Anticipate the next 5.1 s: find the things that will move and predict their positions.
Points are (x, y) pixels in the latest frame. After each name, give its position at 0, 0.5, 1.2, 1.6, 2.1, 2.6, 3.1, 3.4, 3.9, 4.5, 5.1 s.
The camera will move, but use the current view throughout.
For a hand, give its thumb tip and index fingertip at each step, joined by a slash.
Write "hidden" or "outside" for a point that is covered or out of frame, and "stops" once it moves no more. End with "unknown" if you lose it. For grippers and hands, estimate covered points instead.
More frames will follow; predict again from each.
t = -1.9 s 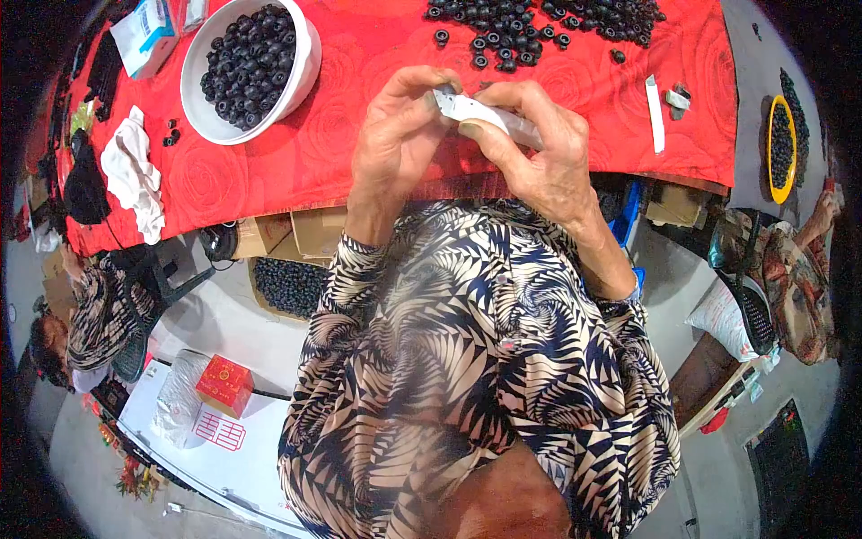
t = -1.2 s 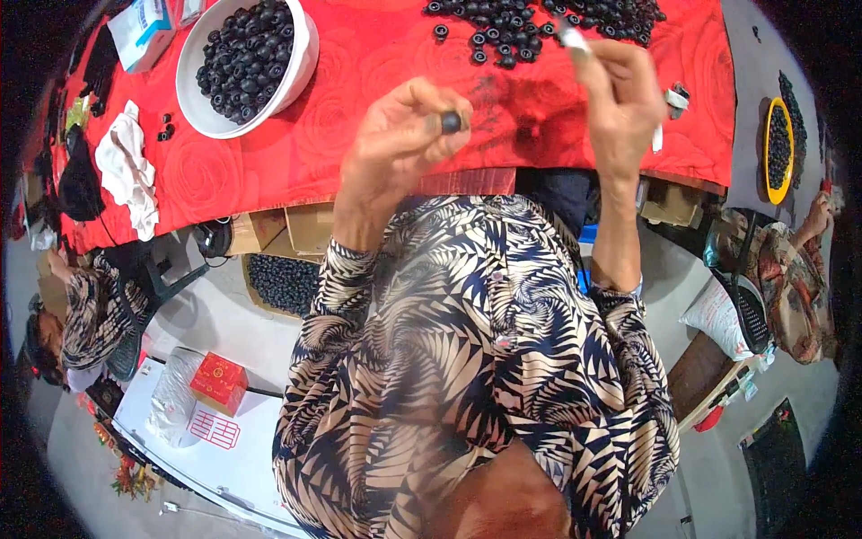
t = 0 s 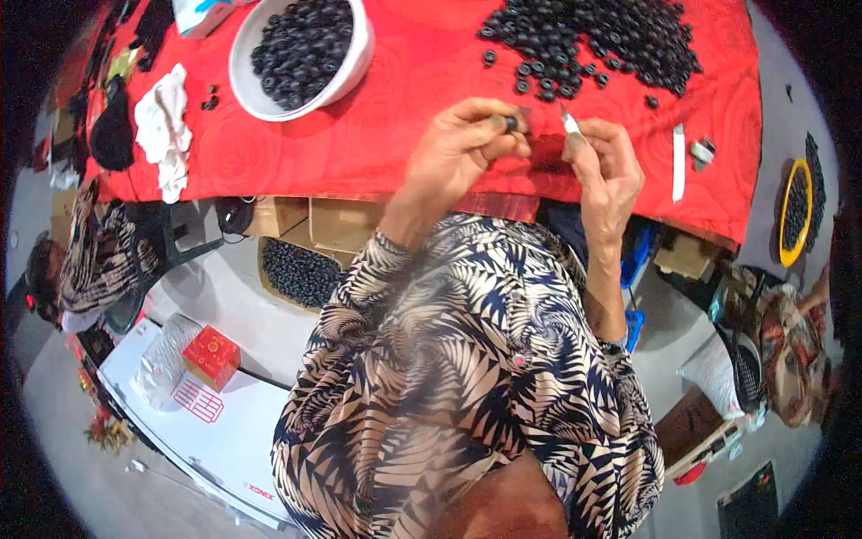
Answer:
white utility knife: (571, 127) (568, 131) (565, 135) (566, 136) (561, 135) (548, 136) (538, 140) (527, 142) (524, 142) (530, 144) (539, 147)
black plastic bead: (489, 58) (489, 58) (490, 59) (492, 65) (485, 80) (480, 92) (485, 103) (486, 110) (488, 110) (495, 113) (502, 120)
left hand: (491, 120)/(509, 111) (331, 77)/(320, 64) (482, 55)/(470, 48) (487, 58)/(476, 48) (481, 89)/(473, 47) (474, 103)/(479, 81) (470, 113)/(471, 85) (468, 118)/(475, 94) (470, 118)/(477, 92) (476, 118)/(484, 97) (483, 120)/(490, 104)
right hand: (573, 140)/(579, 130) (571, 144)/(576, 133) (566, 149)/(571, 140) (568, 150)/(573, 141) (563, 151)/(569, 142) (549, 150)/(556, 138) (527, 149)/(540, 129) (517, 150)/(531, 129) (514, 150)/(528, 130) (520, 155)/(535, 132) (530, 155)/(544, 136)

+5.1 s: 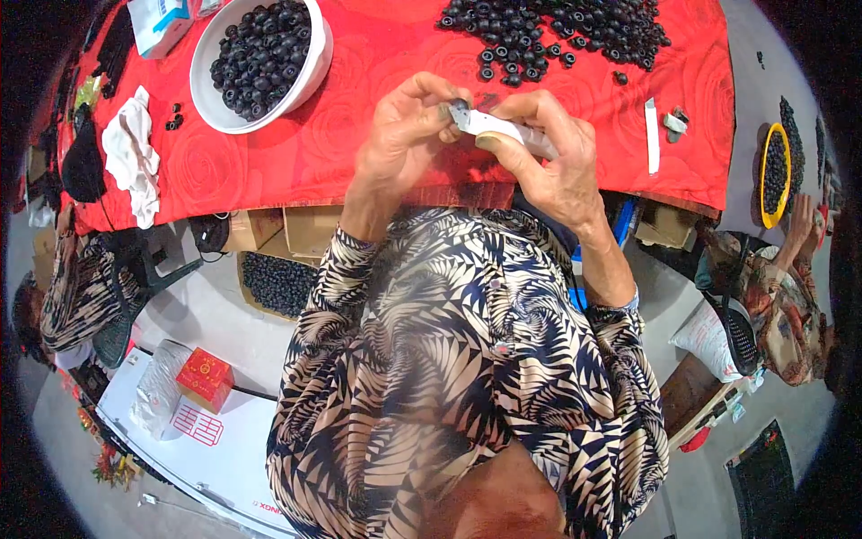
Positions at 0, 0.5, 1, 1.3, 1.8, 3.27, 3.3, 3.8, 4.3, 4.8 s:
white utility knife: (498, 129) (559, 82) (520, 103) (520, 111) (525, 115) (545, 115) (541, 114) (511, 115) (510, 117) (505, 128)
black plastic bead: (486, 73) (486, 73) (486, 73) (486, 73) (486, 73) (467, 81) (464, 82) (443, 92) (454, 98) (455, 99)
left hand: (439, 108)/(445, 91) (429, 117)/(445, 80) (430, 103)/(448, 91) (435, 114)/(446, 96) (254, 93)/(244, 83) (457, 87)/(460, 67) (451, 86)/(457, 66) (416, 91)/(438, 74) (436, 99)/(455, 84) (434, 104)/(445, 79)
right hand: (491, 139)/(503, 117) (556, 99)/(574, 90) (521, 115)/(531, 103) (520, 125)/(530, 110) (523, 130)/(533, 118) (543, 128)/(551, 119) (542, 128)/(550, 118) (512, 127)/(521, 116) (508, 128)/(518, 116) (495, 141)/(511, 118)

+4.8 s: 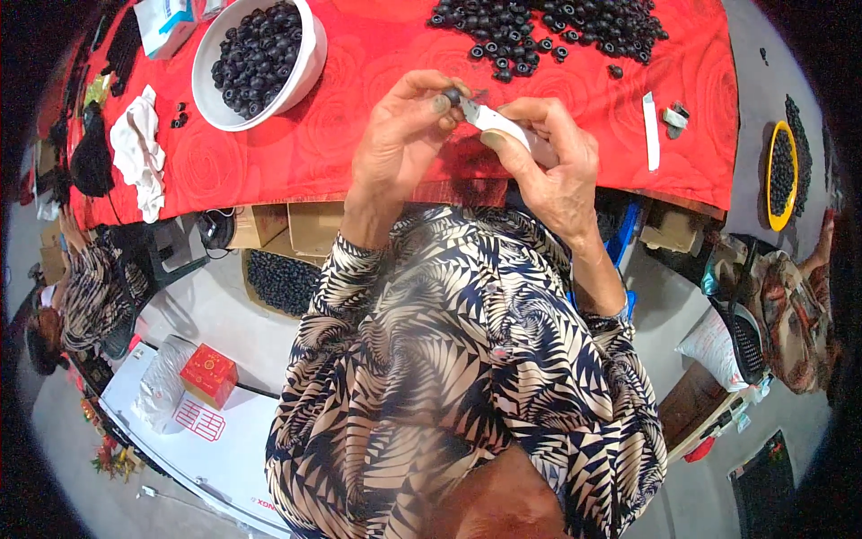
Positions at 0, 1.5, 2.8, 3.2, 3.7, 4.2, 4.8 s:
white utility knife: (502, 125) (490, 115) (462, 110) (466, 110) (471, 109) (485, 113) (483, 115)
black plastic bead: (451, 96) (446, 101) (422, 107) (427, 103) (436, 101) (446, 102) (420, 100)
left hand: (432, 102)/(443, 76) (438, 107)/(445, 94) (415, 110)/(426, 94) (420, 108)/(428, 95) (429, 105)/(434, 91) (434, 105)/(439, 92) (411, 111)/(412, 85)
right hand: (492, 138)/(509, 115) (488, 124)/(496, 109) (463, 118)/(468, 103) (471, 117)/(472, 106) (478, 114)/(479, 103) (490, 123)/(491, 112) (476, 126)/(489, 109)

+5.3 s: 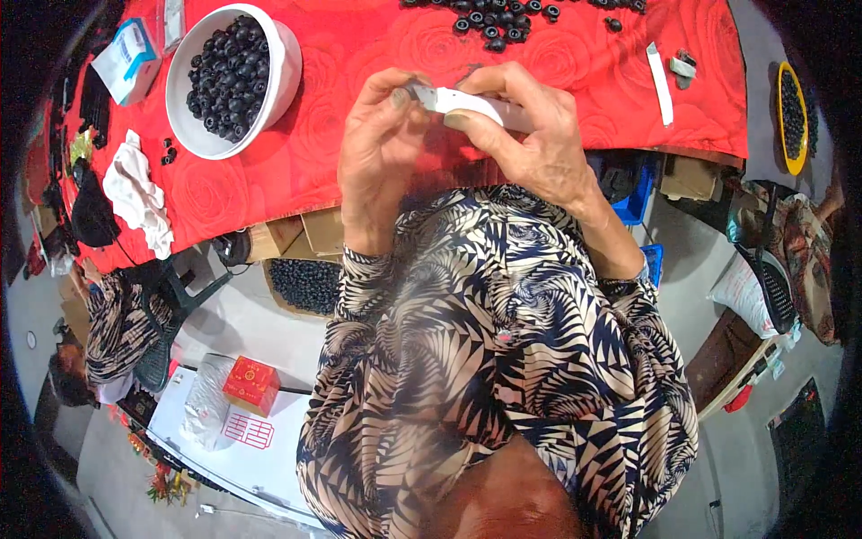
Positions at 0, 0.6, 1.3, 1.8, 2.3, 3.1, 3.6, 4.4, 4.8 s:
white utility knife: (471, 106) (467, 108) (478, 110) (477, 112) (515, 59) (508, 77) (508, 85) (510, 94) (510, 97)
black plastic bead: (415, 88) (421, 89) (433, 92) (431, 103) (425, 91) (448, 90) hidden hidden hidden
black plastic bead: hidden hidden hidden hidden hidden hidden hidden (400, 8) (398, 31)
left hand: (393, 99)/(399, 75) (394, 96)/(408, 75) (408, 94)/(429, 76) (408, 102)/(420, 96) (402, 93)/(419, 72) (427, 92)/(444, 74) (245, 93)/(235, 82) (407, 13)/outside (401, 41)/(383, 17)
right hand: (463, 118)/(472, 90) (459, 122)/(468, 97) (473, 126)/(477, 96) (476, 125)/(480, 95) (521, 75)/(527, 62) (517, 89)/(519, 78) (516, 100)/(517, 86) (515, 108)/(520, 96) (515, 108)/(517, 94)

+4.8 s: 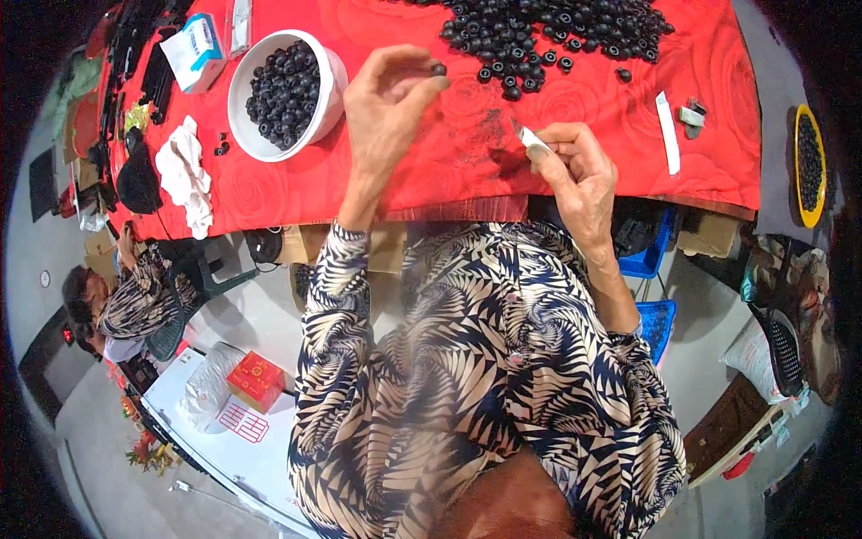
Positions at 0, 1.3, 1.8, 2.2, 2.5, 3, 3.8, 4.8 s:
white utility knife: (532, 140) (491, 138) (484, 139) (485, 138) (489, 142) (506, 143) (534, 100) (498, 144)
black plastic bead: (438, 70) (447, 108) (446, 115) (448, 116) (452, 118) (463, 122) (460, 121) (458, 114)
left hand: (440, 79)/(426, 55) (425, 117)/(435, 94) (424, 121)/(433, 100) (426, 122)/(436, 104) (433, 125)/(441, 104) (446, 126)/(451, 109) (439, 127)/(455, 104) (439, 125)/(442, 101)
right hand: (535, 151)/(539, 138) (480, 147)/(494, 125) (472, 147)/(485, 127) (474, 148)/(487, 128) (480, 154)/(490, 131) (495, 155)/(506, 129) (539, 114)/(546, 102) (491, 154)/(501, 132)

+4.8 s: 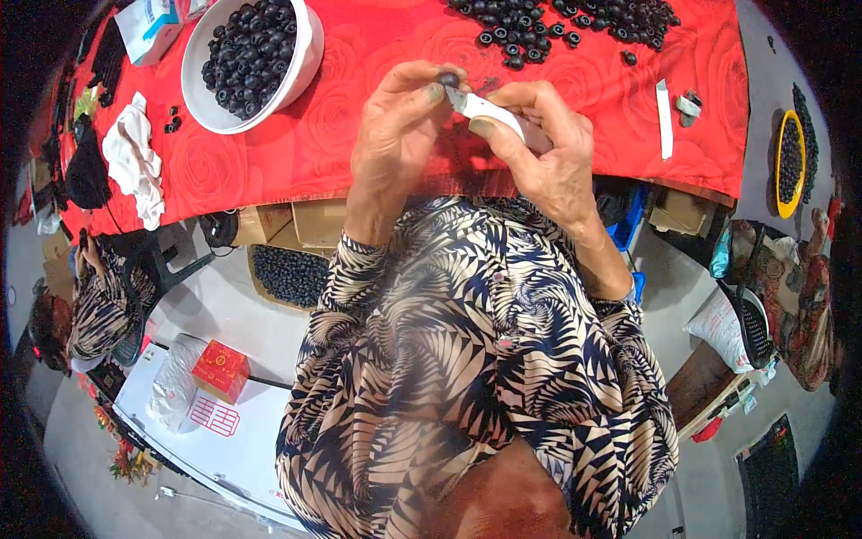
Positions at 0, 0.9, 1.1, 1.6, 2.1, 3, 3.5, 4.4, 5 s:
white utility knife: (493, 115) (488, 115) (487, 116) (487, 115) (486, 117) (487, 114) (492, 119) (524, 92) (512, 118)
black plastic bead: (447, 81) (448, 83) (449, 84) (448, 86) (449, 88) (447, 87) (448, 98) (446, 95) (376, 105)
left hand: (426, 91)/(430, 65) (422, 89)/(437, 68) (422, 90)/(439, 71) (418, 92)/(439, 77) (418, 94)/(437, 76) (416, 93)/(435, 75) (419, 95)/(439, 86) (422, 103)/(447, 75) (358, 103)/(368, 91)

